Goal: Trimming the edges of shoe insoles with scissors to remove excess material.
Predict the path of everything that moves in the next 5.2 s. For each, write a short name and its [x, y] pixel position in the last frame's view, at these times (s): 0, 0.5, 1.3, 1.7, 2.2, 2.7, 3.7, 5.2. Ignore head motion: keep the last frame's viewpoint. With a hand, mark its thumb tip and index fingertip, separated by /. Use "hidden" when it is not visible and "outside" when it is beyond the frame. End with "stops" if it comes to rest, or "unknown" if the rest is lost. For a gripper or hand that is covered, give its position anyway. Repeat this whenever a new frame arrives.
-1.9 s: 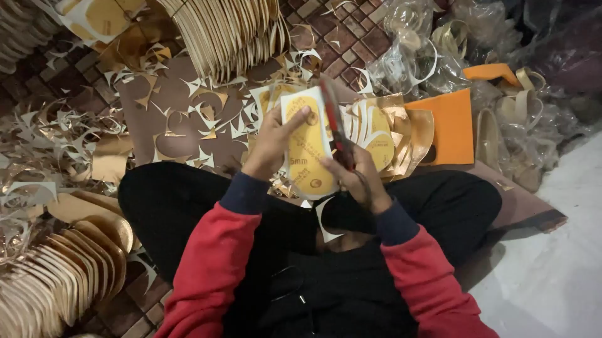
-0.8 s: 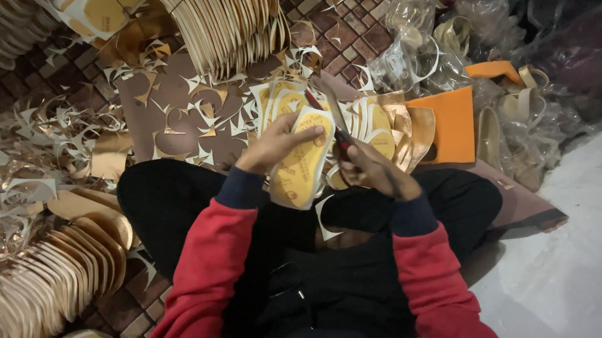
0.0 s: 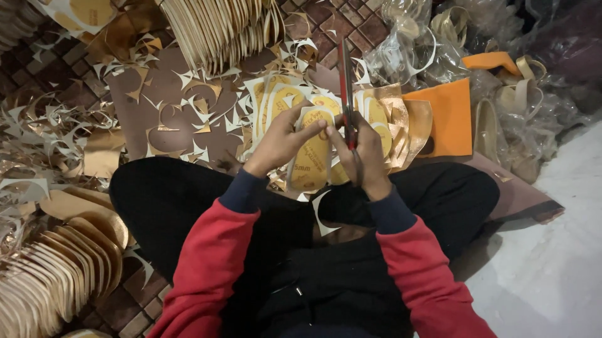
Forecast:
red and black scissors: [349, 120] [384, 108] [325, 133] [330, 131] [354, 125] [331, 130] [348, 135] [347, 130]
yellow insole with white edging: [311, 150] [296, 58] [261, 89] [271, 93] [311, 105] [299, 130] [280, 135] [290, 103]
left hand: [318, 123]/[315, 117] [284, 91]/[266, 74] [306, 97]/[288, 83] [313, 100]/[296, 88] [340, 151]/[328, 126] [304, 95]/[298, 102] [279, 84]/[302, 101] [304, 112]/[301, 97]
right hand: [326, 129]/[332, 124] [368, 113]/[363, 115] [316, 155]/[308, 146] [327, 142]/[318, 156] [335, 136]/[341, 134] [320, 154]/[311, 137] [346, 147]/[351, 161] [352, 135]/[351, 162]

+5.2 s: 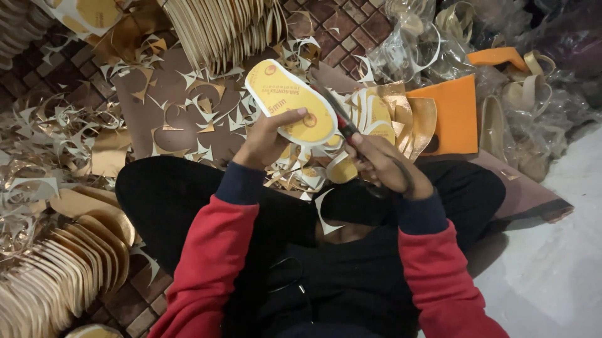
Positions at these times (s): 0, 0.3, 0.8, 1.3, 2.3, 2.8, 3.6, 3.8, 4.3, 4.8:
red and black scissors: [348, 129] [381, 102] [383, 108] [364, 118] [343, 127] [337, 124] [349, 130] [352, 128] [332, 135] [329, 126]
yellow insole with white edging: [291, 102] [294, 99] [320, 84] [320, 137] [377, 132] stops
yellow insole with white edging: hidden hidden [283, 142] [283, 142] [293, 106] [306, 127] [302, 154] [296, 141] [263, 113] [276, 101]
left hand: [305, 111]/[302, 96] [326, 138]/[314, 107] [299, 95]/[292, 82] [323, 103]/[316, 110] [298, 95]/[296, 89] [313, 100]/[306, 97] [321, 122]/[317, 125] [271, 101]/[288, 104] [303, 99]/[294, 77] [288, 97]/[287, 91]
right hand: [353, 134]/[353, 160] [373, 111]/[362, 126] [365, 115]/[364, 121] [340, 137]/[349, 130] [336, 145]/[330, 136] [334, 137]/[320, 150] [358, 132]/[352, 154] [355, 131]/[351, 153] [316, 147]/[324, 161] [327, 134]/[318, 152]

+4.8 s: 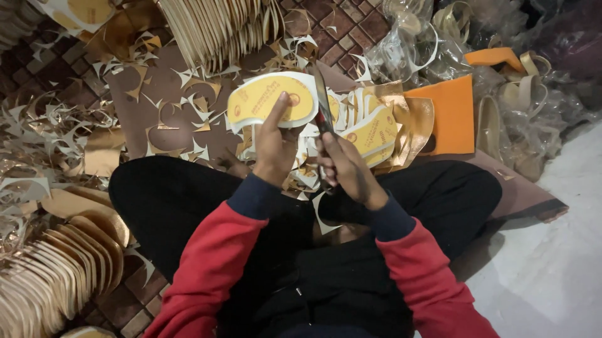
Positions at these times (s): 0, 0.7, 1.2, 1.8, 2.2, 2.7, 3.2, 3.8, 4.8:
red and black scissors: [325, 126] [342, 126] [362, 114] [337, 131] [335, 126] [345, 131] [329, 123] [333, 126] [390, 103]
yellow insole with white edging: [273, 100] [291, 103] [316, 110] [303, 138] [304, 139] [265, 108] [271, 106] [274, 92] [350, 133]
left hand: [285, 96]/[284, 90] [312, 105]/[304, 93] [340, 145]/[333, 136] [310, 101]/[305, 105] [313, 102]/[309, 104] [291, 85]/[313, 101] [291, 100]/[294, 92] [298, 93]/[288, 83] [332, 154]/[329, 135]
right hand: [324, 134]/[315, 152] [347, 131]/[330, 150] [344, 130]/[349, 127] [323, 143]/[317, 127] [335, 134]/[324, 148] [342, 144]/[344, 159] [324, 137]/[315, 162] [339, 135]/[325, 152] [380, 109]/[369, 120]

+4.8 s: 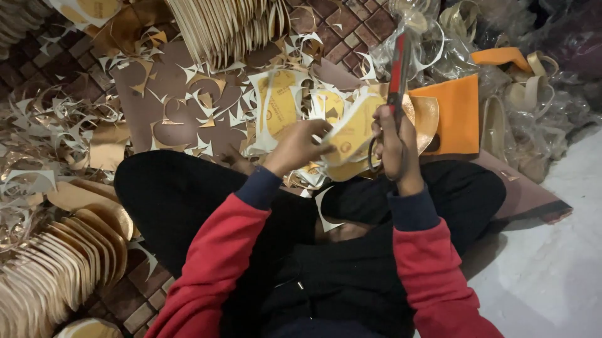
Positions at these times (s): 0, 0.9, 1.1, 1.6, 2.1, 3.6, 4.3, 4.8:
red and black scissors: [395, 100] [366, 116] [346, 127] [337, 136] [339, 134] [351, 133] [329, 131] [335, 125]
yellow insole with white edging: [354, 131] [383, 136] stops
yellow insole with white edging: [280, 108] [301, 91] [296, 119] [291, 133] [286, 132] [293, 160] [250, 82] [260, 84]
left hand: [336, 151]/[333, 133] [312, 119]/[306, 96] [321, 101]/[312, 98] [298, 86]/[298, 81] [290, 81]/[290, 79] [316, 127]/[318, 124] [300, 80]/[295, 77] [301, 82]/[295, 82]
right hand: [385, 106]/[373, 117] [348, 114]/[349, 116] [321, 144]/[329, 139] [333, 138]/[325, 142] [338, 149]/[328, 131] [361, 131]/[351, 161] [327, 157]/[311, 138] [340, 136]/[324, 154]

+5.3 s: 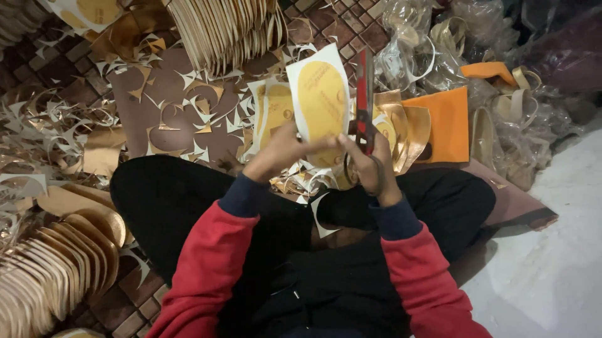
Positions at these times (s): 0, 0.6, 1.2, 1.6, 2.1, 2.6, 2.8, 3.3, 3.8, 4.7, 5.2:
red and black scissors: [364, 124] [336, 138] [337, 137] [343, 136] [356, 138] [326, 134] [329, 130] [337, 134] [343, 135] [340, 138] [335, 145]
yellow insole with white edging: [322, 107] [303, 132] [306, 136] [304, 142] [288, 135] [269, 98] [278, 106] [284, 103] [294, 106] [303, 100] [300, 109]
left hand: [342, 144]/[332, 128] [320, 103]/[309, 110] [320, 113]/[312, 115] [324, 122]/[314, 124] [303, 119]/[306, 112] [287, 98]/[285, 86] [301, 107]/[295, 95] [298, 101]/[292, 91] [317, 120]/[308, 99] [312, 112]/[305, 99] [314, 94]/[307, 97]
right hand: [341, 135]/[344, 134] [328, 152]/[317, 148] [339, 145]/[319, 148] [341, 145]/[330, 157] [361, 140]/[352, 161] [312, 150]/[308, 144] [330, 141]/[311, 148] [345, 130]/[335, 173] [341, 145]/[330, 157] [342, 148]/[326, 156] [329, 161]/[329, 167]

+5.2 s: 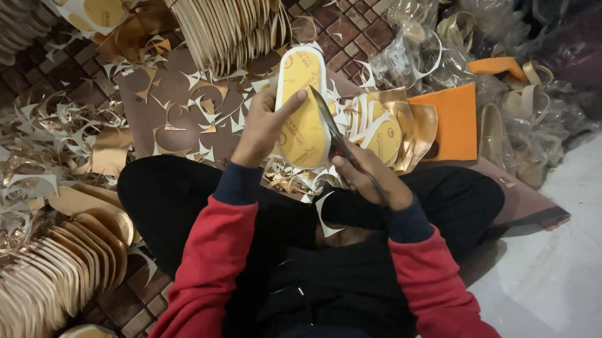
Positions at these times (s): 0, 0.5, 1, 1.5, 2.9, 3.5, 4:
red and black scissors: [339, 144] [338, 142] [338, 142] [344, 130] [347, 129] [341, 134] [345, 133]
yellow insole with white edging: [303, 108] [303, 112] [310, 120] [319, 127] [389, 140] stops
yellow insole with white edging: [280, 97] [280, 97] [280, 97] [280, 97] [306, 115] [305, 131] [306, 140]
left hand: [316, 93]/[310, 96] [309, 105]/[293, 71] [315, 116]/[304, 83] [326, 117]/[318, 95] [318, 102]/[325, 114] [319, 106]/[313, 111] [328, 115]/[318, 120]
right hand: [332, 160]/[332, 166] [332, 154]/[325, 160] [332, 150]/[317, 135] [343, 125]/[307, 134] [326, 141]/[332, 138] [335, 149]/[324, 133] [349, 141]/[325, 151]

